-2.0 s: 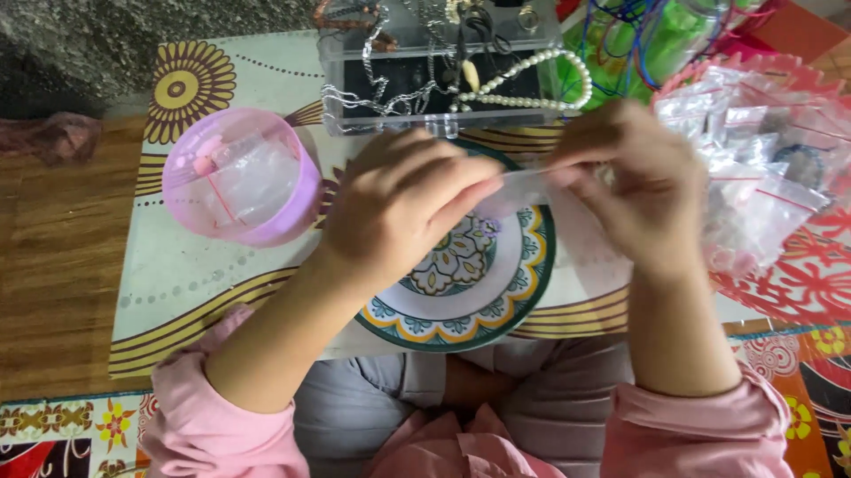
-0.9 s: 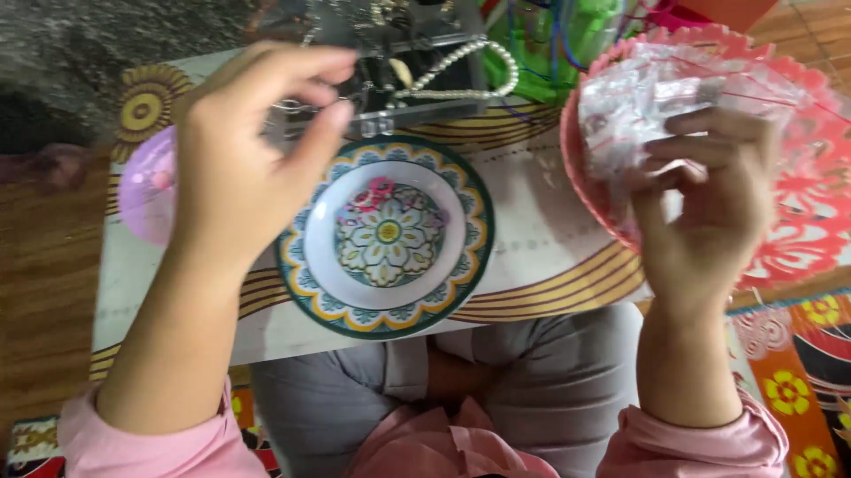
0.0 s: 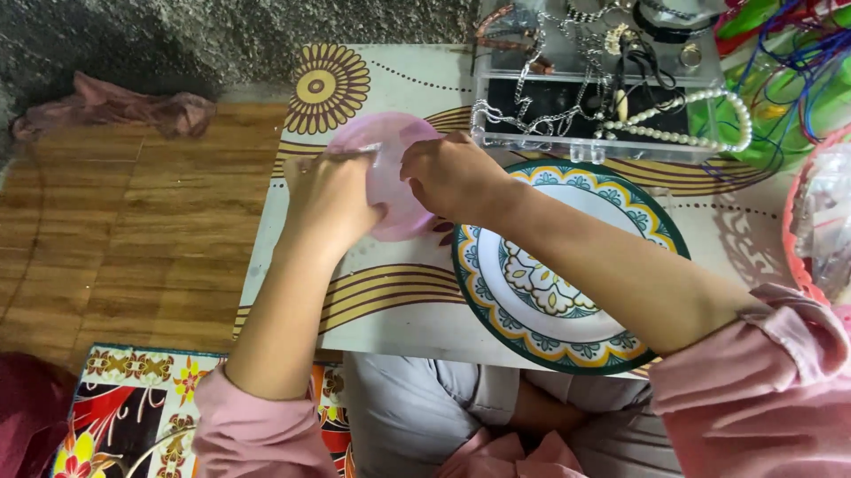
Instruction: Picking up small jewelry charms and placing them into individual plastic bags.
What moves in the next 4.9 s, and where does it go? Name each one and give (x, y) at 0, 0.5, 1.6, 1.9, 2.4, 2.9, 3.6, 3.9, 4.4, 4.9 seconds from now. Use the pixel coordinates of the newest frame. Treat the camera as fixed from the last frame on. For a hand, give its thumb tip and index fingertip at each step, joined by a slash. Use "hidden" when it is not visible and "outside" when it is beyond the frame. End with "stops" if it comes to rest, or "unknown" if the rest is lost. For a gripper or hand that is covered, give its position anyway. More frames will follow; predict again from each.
clear zip bag with red seal: (383, 170) (394, 179) (551, 191) (559, 192) (568, 177) (568, 200) (563, 205) stops
left hand: (380, 206)/(374, 166) (381, 174)/(379, 172) (600, 199)/(563, 201) (602, 201)/(576, 199) (580, 176)/(568, 129) (582, 213)/(595, 150) (592, 228)/(590, 165) (594, 224)/(598, 165) (592, 220)/(590, 145) (598, 228)/(604, 163)
right hand: (413, 176)/(406, 174) (405, 191)/(395, 160) (597, 208)/(589, 170) (595, 210)/(594, 179) (618, 183)/(634, 167) (601, 193)/(593, 182) (584, 223)/(583, 204) (587, 225)/(565, 205) (589, 215)/(570, 188) (606, 227)/(574, 215)

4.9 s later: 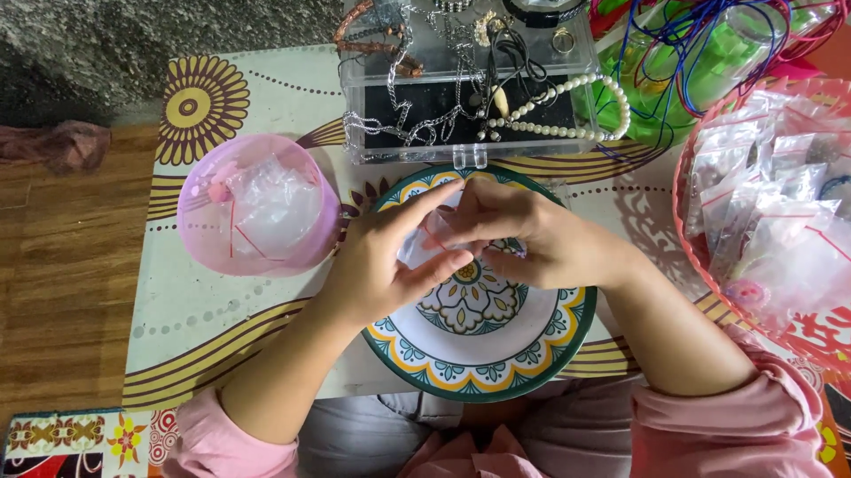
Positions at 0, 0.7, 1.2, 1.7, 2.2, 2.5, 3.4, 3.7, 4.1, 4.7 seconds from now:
clear zip bag with red seal: (428, 239) (449, 237) (432, 237) (433, 235) (435, 231) (432, 234) (435, 238) (426, 230) (411, 217) (411, 225)
purple beaded charm: hidden hidden hidden hidden hidden (488, 238) (464, 233) hidden hidden hidden
lilac and blue beaded charm: (492, 240) (492, 240) (492, 240) (492, 240) hidden hidden hidden hidden hidden (479, 255)
left hand: (463, 261)/(461, 185) (447, 271)/(455, 163) (468, 261)/(455, 211) (470, 271)/(464, 189) (464, 260)/(459, 182) (464, 262)/(459, 183) (466, 269)/(461, 184) (459, 252)/(443, 170) (438, 234)/(418, 156) (445, 245)/(421, 163)
right hand: (479, 253)/(440, 248) (502, 251)/(477, 241) (489, 255)/(465, 240) (532, 265)/(520, 257) (489, 246)/(478, 239) (491, 246)/(477, 232) (479, 244)/(476, 233) (504, 220)/(506, 209) (478, 295)/(433, 275) (506, 262)/(496, 254)

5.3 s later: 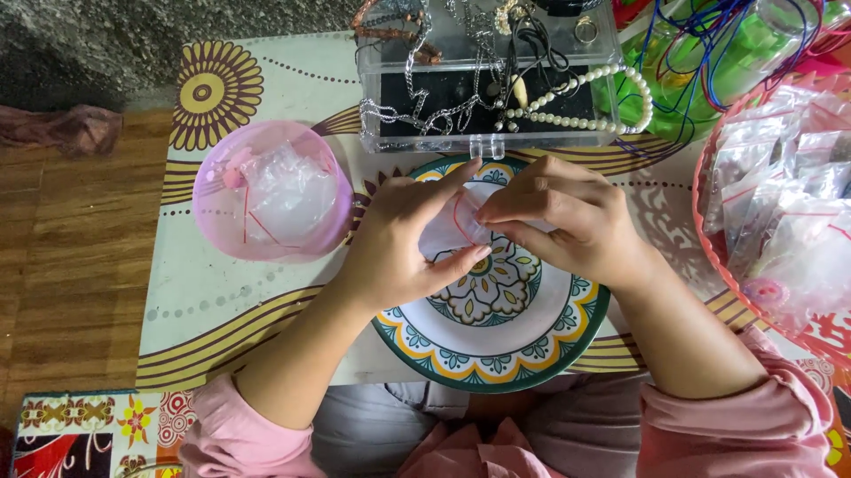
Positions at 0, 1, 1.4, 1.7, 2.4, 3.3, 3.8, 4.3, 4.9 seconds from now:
clear zip bag with red seal: (452, 223) (430, 206) (409, 202) (421, 207) (451, 233) (454, 233) (461, 229) (475, 233) (755, 231)
lilac and blue beaded charm: (476, 222) (435, 239) (419, 246) (435, 253) hidden hidden hidden hidden hidden
left hand: (480, 248)/(477, 164) (461, 220)/(437, 137) (376, 161)/(435, 123) (389, 168)/(445, 125) (470, 226)/(467, 216) (469, 226)/(469, 221) (468, 223)/(463, 223) (475, 223)/(478, 219) (843, 242)/(846, 245)
right hand: (490, 229)/(493, 216) (489, 247)/(466, 239) (484, 240)/(465, 219) (489, 272)/(465, 256) (480, 225)/(479, 211) (484, 220)/(476, 216) (489, 213)/(484, 215) (501, 213)/(502, 216) outside

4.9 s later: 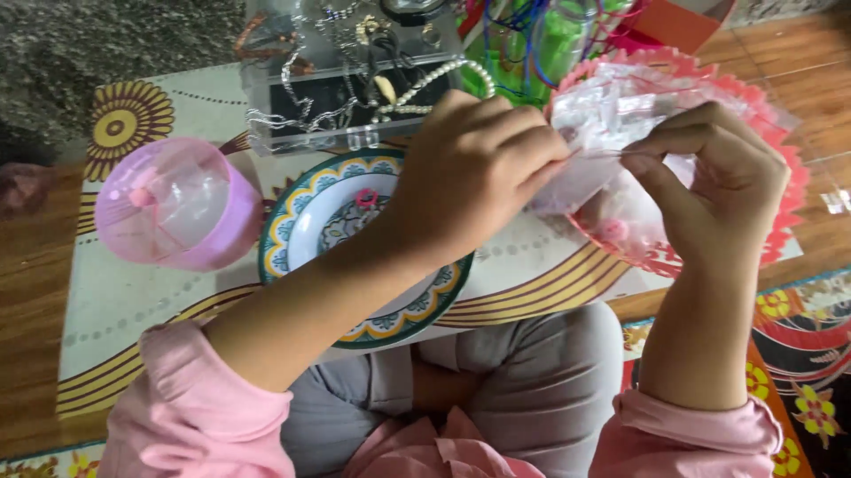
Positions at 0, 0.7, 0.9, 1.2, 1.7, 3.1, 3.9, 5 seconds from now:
clear zip bag with red seal: (580, 179) (624, 170) (621, 184) stops
clear zip bag with red seal: hidden hidden hidden hidden (176, 195) (305, 199) (306, 199) (323, 199)
left hand: (560, 152)/(556, 152) (545, 152)/(558, 123) (451, 178)/(460, 144) (212, 201)/(196, 171) (175, 218)/(156, 189) (312, 196)/(312, 200) (321, 203)/(313, 206) (354, 223)/(326, 157)
right hand: (620, 164)/(643, 152) (676, 156)/(684, 152) (680, 159)/(722, 129) (445, 178)/(439, 154) (189, 211)/(167, 206) (340, 214)/(319, 159) (356, 207)/(337, 185) (342, 179)/(321, 188)

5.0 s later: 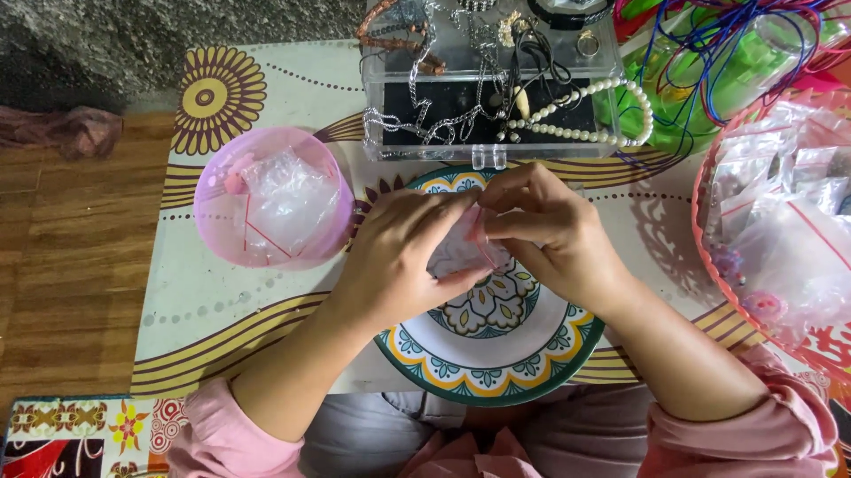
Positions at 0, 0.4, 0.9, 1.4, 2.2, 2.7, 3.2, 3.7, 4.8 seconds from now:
clear zip bag with red seal: (465, 242) (449, 232) (440, 224) (443, 225) (453, 235) (452, 239) (460, 246) (460, 250) (451, 233)
pink and white beaded charm: hidden hidden hidden hidden (500, 217) (499, 221) (488, 240) (448, 262) (441, 251)
left hand: (491, 270)/(480, 193) (479, 257)/(461, 203) (479, 252)/(457, 171) (478, 255)/(457, 178) (485, 265)/(466, 199) (485, 271)/(467, 202) (485, 279)/(478, 207) (486, 281)/(478, 211) (482, 261)/(468, 187)
right hand: (493, 221)/(471, 232) (498, 214)/(480, 199) (475, 264)/(472, 231) (492, 258)/(481, 237) (495, 233)/(498, 216) (496, 238)/(501, 220) (495, 250)/(492, 246) (500, 251)/(489, 253) (504, 242)/(490, 229)

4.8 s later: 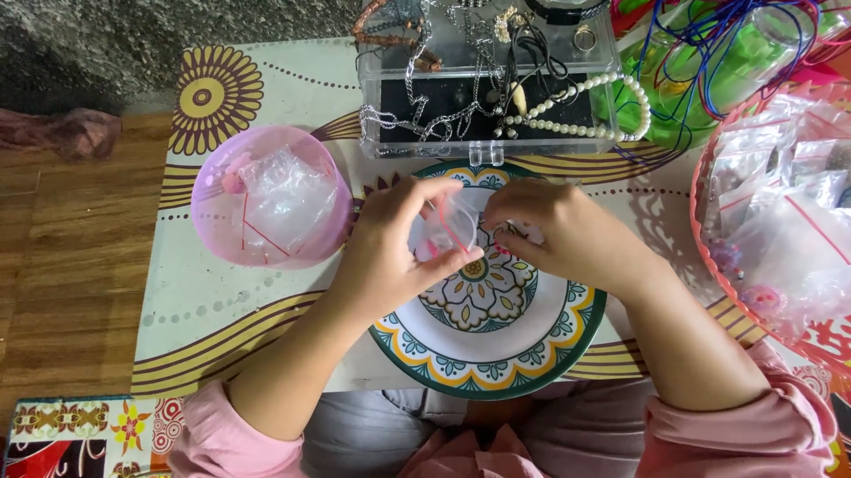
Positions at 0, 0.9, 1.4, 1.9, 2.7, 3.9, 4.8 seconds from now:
clear zip bag with red seal: (447, 228) (444, 224) (452, 241) (455, 240) (459, 238) (460, 226) (455, 250)
pink and white beaded charm: (436, 246) (437, 241) hidden hidden (445, 271) (456, 260) hidden
red beaded ring charm: hidden (501, 248) (485, 226) (487, 215) (455, 274) (473, 259) hidden
left hand: (479, 256)/(463, 182) (477, 258)/(458, 176) (481, 266)/(477, 189) (482, 263)/(476, 193) (460, 238)/(461, 183) (450, 230)/(459, 200) (473, 252)/(469, 241)
right hand: (500, 237)/(486, 224) (498, 244)/(495, 241) (497, 232)/(493, 218) (498, 225)/(498, 210) (481, 228)/(479, 201) (491, 237)/(481, 224) (481, 237)/(478, 234)

